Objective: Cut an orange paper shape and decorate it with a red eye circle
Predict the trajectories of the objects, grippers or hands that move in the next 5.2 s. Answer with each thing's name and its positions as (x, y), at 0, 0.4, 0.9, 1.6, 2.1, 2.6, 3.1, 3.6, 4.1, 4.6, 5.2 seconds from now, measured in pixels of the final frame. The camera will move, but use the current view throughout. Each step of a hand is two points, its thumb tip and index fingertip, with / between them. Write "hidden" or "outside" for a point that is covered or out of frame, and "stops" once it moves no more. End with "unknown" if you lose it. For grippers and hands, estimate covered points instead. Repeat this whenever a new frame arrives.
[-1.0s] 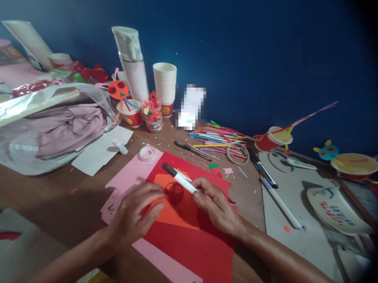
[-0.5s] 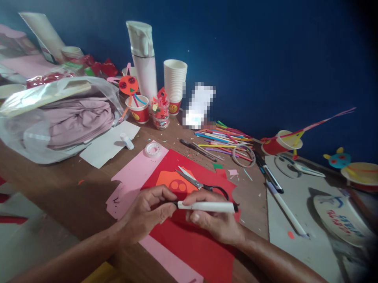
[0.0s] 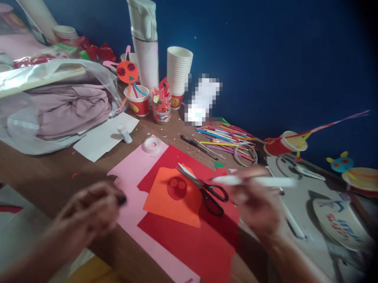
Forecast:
white marker pen: (255, 182) (219, 179) (216, 188) (209, 188) (207, 188) (207, 188) (207, 188) (210, 190) stops
left hand: (123, 201)/(123, 202) (165, 228)/(182, 221) (160, 215)/(180, 205) (168, 212)/(181, 204) stops
right hand: (251, 177)/(242, 179) (204, 176)/(206, 172) (196, 184)/(197, 184) (192, 186)/(191, 187) (191, 187)/(189, 188) (191, 187)/(189, 187) (191, 187)/(190, 187) (194, 187)/(192, 188) (197, 188)/(194, 190) (198, 188)/(199, 187) (197, 188)/(198, 190)

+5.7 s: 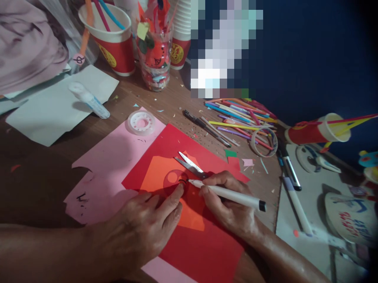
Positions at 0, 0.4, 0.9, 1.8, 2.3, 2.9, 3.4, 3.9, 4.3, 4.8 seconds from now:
white marker pen: (227, 194) (223, 195) (224, 193) (222, 194) (220, 193) (219, 196) (218, 193) (217, 195) (229, 190) (244, 176)
left hand: (164, 221)/(179, 206) (164, 220)/(179, 206) (165, 220)/(178, 205) (164, 226)/(177, 206) (164, 228)/(178, 207) (165, 230)/(179, 207) (166, 226)/(179, 207) (165, 228)/(180, 207) (166, 227)/(178, 207) (165, 210)/(178, 203)
right hand: (202, 188)/(203, 188) (200, 188)/(201, 190) (201, 188)/(203, 189) (199, 188)/(200, 188) (197, 187)/(198, 186) (196, 191)/(196, 191) (196, 188)/(195, 187) (194, 191)/(193, 191) (204, 183)/(204, 180) (224, 169)/(219, 160)

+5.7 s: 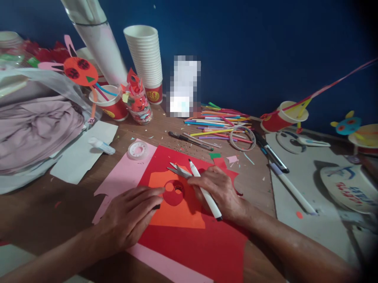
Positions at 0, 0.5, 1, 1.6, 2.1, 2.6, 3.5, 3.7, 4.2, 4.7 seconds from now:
white marker pen: (205, 191) (202, 192) (203, 189) (197, 188) (192, 189) (189, 190) (193, 191) (195, 192) (205, 187) (201, 191)
black marker cap: (157, 207) (164, 207) (162, 208) (164, 211) (164, 210) (164, 211) (165, 210) stops
left hand: (151, 207)/(163, 203) (157, 206)/(168, 204) (154, 207)/(166, 204) (154, 210)/(168, 205) (156, 212)/(168, 204) (158, 210)/(169, 202) (158, 211)/(168, 204) (158, 211)/(169, 204) (159, 211)/(169, 204) (157, 208)/(169, 203)
right hand: (196, 188)/(189, 185) (195, 187)/(188, 186) (192, 188)/(182, 174) (182, 187)/(182, 187) (179, 190)/(178, 192) (175, 190)/(174, 193) (180, 190)/(179, 191) (182, 190)/(181, 193) (189, 188)/(189, 185) (186, 188)/(188, 191)

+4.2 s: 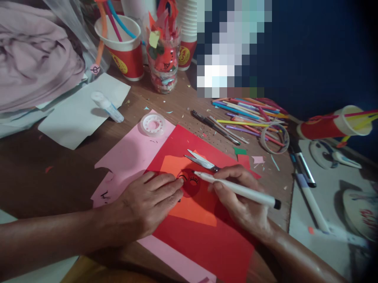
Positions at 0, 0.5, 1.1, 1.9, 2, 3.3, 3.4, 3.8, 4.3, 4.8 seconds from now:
white marker pen: (237, 189) (230, 191) (226, 195) (226, 194) (225, 194) (221, 193) (221, 193) (222, 194) (220, 193) (219, 194)
right hand: (213, 184)/(214, 180) (210, 183)/(212, 187) (206, 186)/(207, 189) (205, 186)/(208, 186) (205, 186)/(208, 186) (203, 187)/(203, 184) (203, 187)/(203, 184) (202, 188)/(203, 185) (200, 187)/(200, 183) (199, 188)/(199, 187)

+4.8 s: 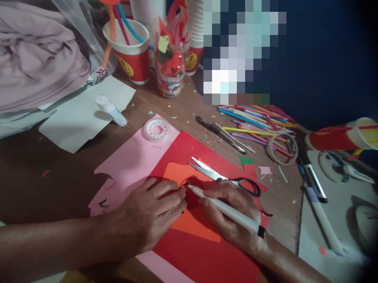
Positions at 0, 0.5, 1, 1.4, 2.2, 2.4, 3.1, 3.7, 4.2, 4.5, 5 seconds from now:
white marker pen: (226, 209) (224, 208) (224, 210) (251, 191) (253, 182) (253, 182) (248, 180) (256, 185) (248, 219) (244, 219) (242, 219)
black marker cap: (182, 211) (183, 212) (182, 212) (182, 211) (182, 210) (181, 210) (185, 212) (190, 222) stops
left hand: (172, 209)/(187, 204) (172, 209)/(187, 204) (174, 209)/(188, 203) (173, 211)/(186, 208) (176, 209)/(186, 206) (175, 208)/(184, 207) (175, 209)/(191, 207) (181, 220)/(193, 217) (179, 218)/(195, 214) (178, 218)/(196, 213) (179, 217)/(197, 212)
right hand: (204, 200)/(204, 200) (203, 202)/(204, 201) (203, 202)/(202, 202) (229, 185)/(231, 173) (235, 176)/(227, 168) (235, 176)/(227, 169) (233, 175)/(225, 171) (236, 178)/(231, 171) (218, 200)/(223, 207) (214, 200)/(219, 204) (213, 200)/(215, 201)

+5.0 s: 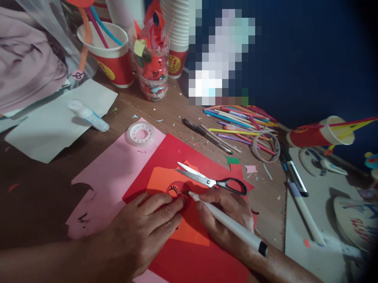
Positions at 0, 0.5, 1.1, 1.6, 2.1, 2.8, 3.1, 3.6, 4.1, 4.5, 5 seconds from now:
white marker pen: (227, 221) (226, 222) (314, 278) hidden hidden hidden (278, 254) (262, 277) (287, 262) (236, 178) (225, 161)
black marker cap: (177, 227) (177, 228) (176, 227) (174, 251) (178, 240) (187, 213) (194, 224) (196, 248) (219, 199) (245, 139) (221, 148)
left hand: (165, 224)/(184, 217) (165, 226)/(183, 218) (166, 228)/(181, 223) (162, 246)/(186, 239) unknown
right hand: (200, 204)/(200, 204) (199, 202)/(200, 205) (248, 232)/(239, 216) unknown

